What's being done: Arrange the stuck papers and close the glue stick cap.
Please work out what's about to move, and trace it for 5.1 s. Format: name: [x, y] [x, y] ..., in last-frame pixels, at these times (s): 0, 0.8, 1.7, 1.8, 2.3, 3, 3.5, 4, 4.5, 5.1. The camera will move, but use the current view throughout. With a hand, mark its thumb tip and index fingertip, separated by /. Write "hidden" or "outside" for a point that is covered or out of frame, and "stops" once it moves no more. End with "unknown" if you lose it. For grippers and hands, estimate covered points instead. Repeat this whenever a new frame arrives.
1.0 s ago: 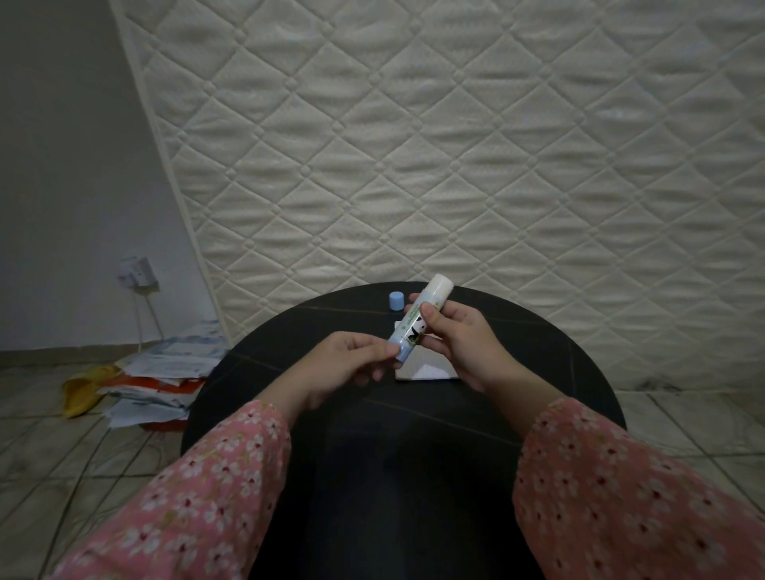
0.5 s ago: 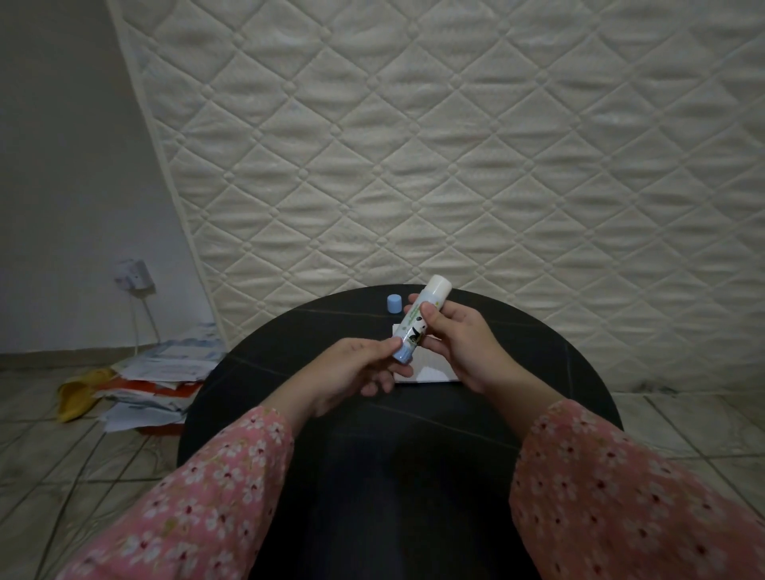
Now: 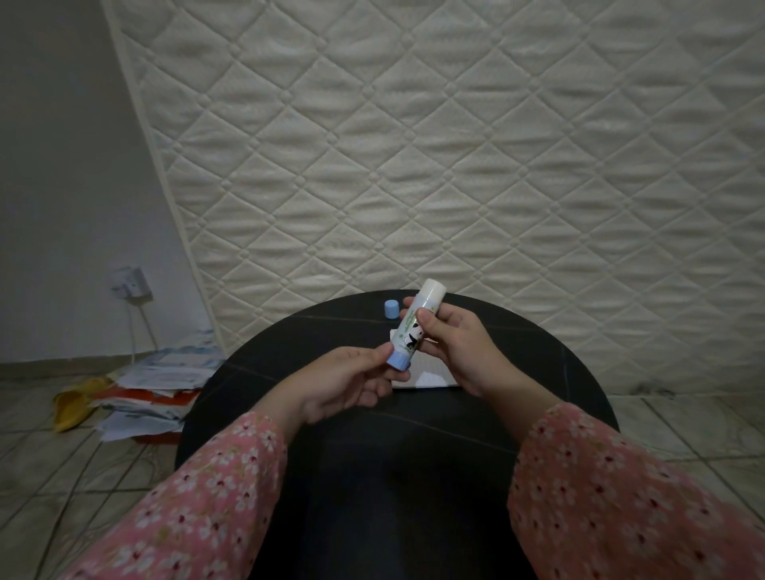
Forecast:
panda-print glue stick: [416, 324] [418, 324] [416, 329] [416, 330] [415, 330] [366, 312] [345, 309] [377, 308] [404, 335] [400, 340]
light blue glue stick cap: [392, 309] [392, 309] [392, 309] [392, 309] [392, 309] [389, 307] [387, 306] [419, 285] [444, 307] [432, 318]
left hand: [394, 347]/[411, 368] [409, 366]/[405, 359] [412, 378]/[408, 367] [409, 377]/[405, 372] [405, 361]/[409, 378] [367, 325]/[368, 330] [348, 314]/[347, 322] [370, 313]/[373, 323] [392, 344]/[397, 355] [390, 352]/[393, 353]
right hand: [415, 310]/[403, 300] [418, 312]/[409, 301] [416, 319]/[407, 303] [416, 320]/[406, 304] [415, 321]/[403, 307] [373, 302]/[370, 299] [384, 310]/[382, 297] [421, 284]/[425, 269] [448, 306]/[446, 290] [434, 315]/[430, 303]

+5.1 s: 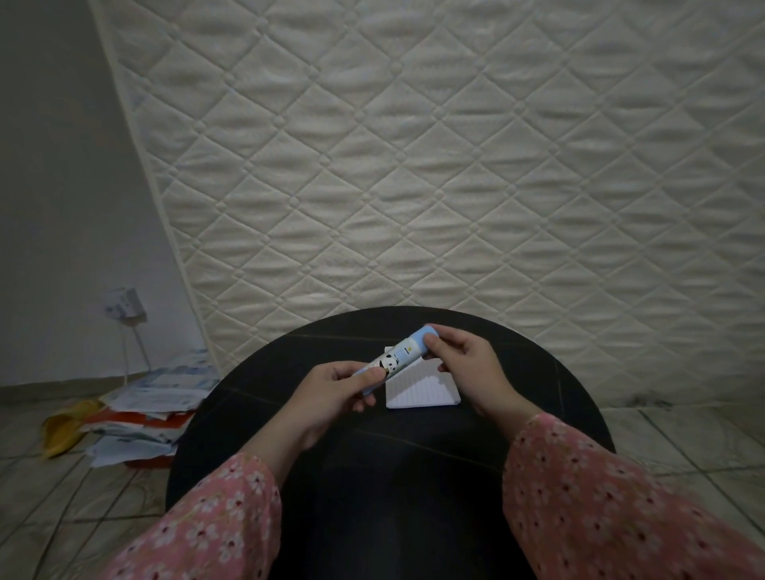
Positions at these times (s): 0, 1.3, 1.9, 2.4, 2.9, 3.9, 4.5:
panda-print glue stick: [393, 360] [391, 371] [387, 371] [377, 371] [395, 380] [360, 357] [356, 339]
light blue glue stick cap: [424, 337] [421, 353] [421, 364] [408, 357] [425, 368] [356, 334] [352, 317]
left hand: [383, 373]/[387, 373] [376, 379]/[381, 384] [373, 377]/[377, 376] [358, 372]/[365, 380] [379, 376]/[386, 391] [369, 376]/[357, 350] [361, 356]/[352, 333]
right hand: [427, 335]/[423, 322] [432, 327]/[419, 372] [417, 343]/[423, 379] [410, 347]/[409, 374] [427, 346]/[417, 368] [408, 397]/[420, 368] [404, 381]/[415, 357]

